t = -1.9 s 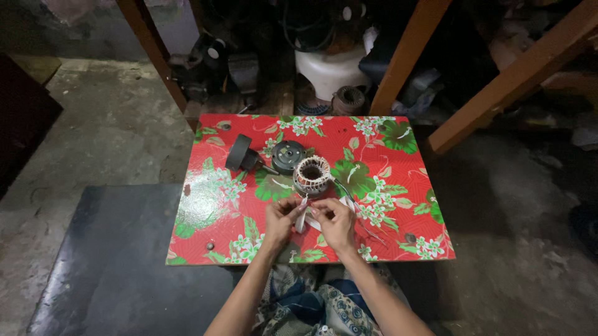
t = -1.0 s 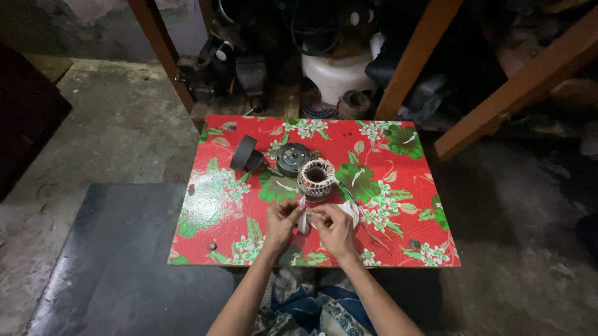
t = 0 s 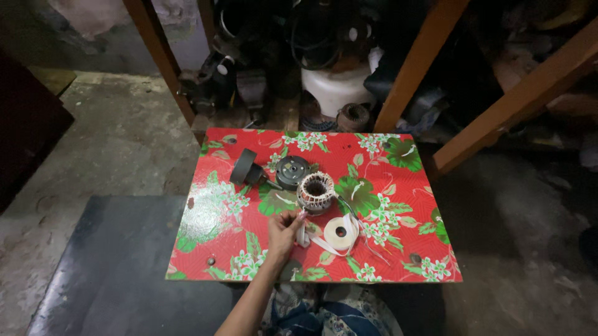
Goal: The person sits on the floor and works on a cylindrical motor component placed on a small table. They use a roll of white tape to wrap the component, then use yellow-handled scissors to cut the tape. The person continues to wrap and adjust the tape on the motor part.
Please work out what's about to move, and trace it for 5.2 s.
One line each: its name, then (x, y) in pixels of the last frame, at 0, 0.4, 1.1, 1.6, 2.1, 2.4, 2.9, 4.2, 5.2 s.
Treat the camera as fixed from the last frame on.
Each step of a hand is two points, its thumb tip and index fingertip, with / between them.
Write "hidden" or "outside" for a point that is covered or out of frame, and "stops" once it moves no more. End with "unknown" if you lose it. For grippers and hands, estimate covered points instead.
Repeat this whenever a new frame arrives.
white tape strip: (303, 229) (302, 228) (305, 228) (311, 223) (314, 224) stops
left hand: (303, 216)/(304, 220) (303, 215)/(302, 221) (305, 213)/(307, 217) (314, 214)/(314, 216) (314, 216)/(315, 213) stops
right hand: (388, 291)/(401, 266) (390, 288)/(403, 261) (436, 309)/(455, 281) (314, 224)/(315, 220) (323, 224)/(324, 220) (327, 224)/(328, 222) (328, 224)/(329, 223) (327, 226)/(330, 225) (325, 224)/(324, 224)

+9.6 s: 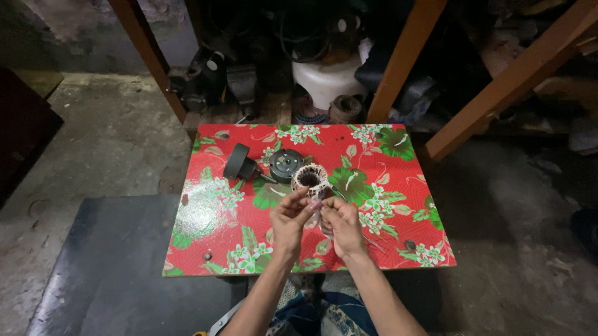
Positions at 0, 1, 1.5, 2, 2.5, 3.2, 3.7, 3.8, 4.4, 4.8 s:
left hand: (313, 206)/(308, 192) (316, 203)/(314, 201) (318, 205)/(318, 203) (316, 203)/(316, 202) (317, 209)/(319, 201) (314, 205)/(317, 199) (315, 203)/(316, 202) stops

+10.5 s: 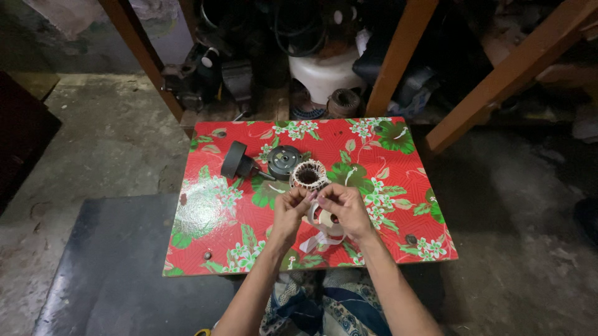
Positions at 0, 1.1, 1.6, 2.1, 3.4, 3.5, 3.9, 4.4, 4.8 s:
left hand: (312, 196)/(314, 198) (315, 201)/(316, 204) (311, 195)/(311, 200) (316, 199)/(318, 201) (312, 206)/(311, 205) (312, 208)/(312, 204) (310, 203)/(312, 197) (313, 201)/(309, 202) (315, 210)/(314, 205)
right hand: (319, 200)/(320, 201) (320, 204)/(323, 209) (321, 212)/(327, 202) (323, 208)/(329, 208) (319, 213)/(316, 196) (320, 218)/(311, 196) (321, 214)/(308, 188) (322, 210)/(317, 194) (328, 208)/(326, 198)

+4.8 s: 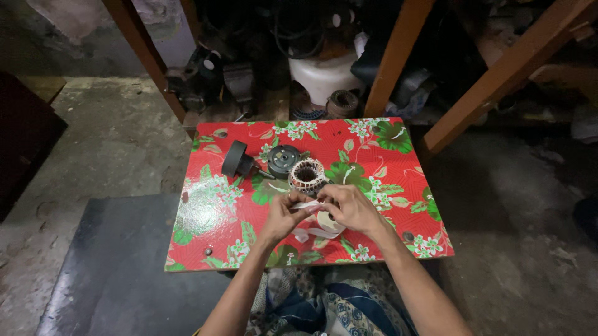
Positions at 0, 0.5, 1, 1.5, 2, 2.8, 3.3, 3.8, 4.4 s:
left hand: (312, 209)/(311, 204) (307, 205)/(309, 204) (305, 205)/(308, 207) (311, 203)/(313, 201) (312, 202)/(313, 204) (312, 196)/(313, 201) stops
right hand: (324, 206)/(322, 196) (318, 206)/(316, 199) (319, 209)/(314, 202) (318, 202)/(322, 201) (321, 201)/(323, 200) (328, 201)/(329, 189) (331, 202)/(324, 196) (322, 193)/(324, 198) (331, 203)/(325, 192)

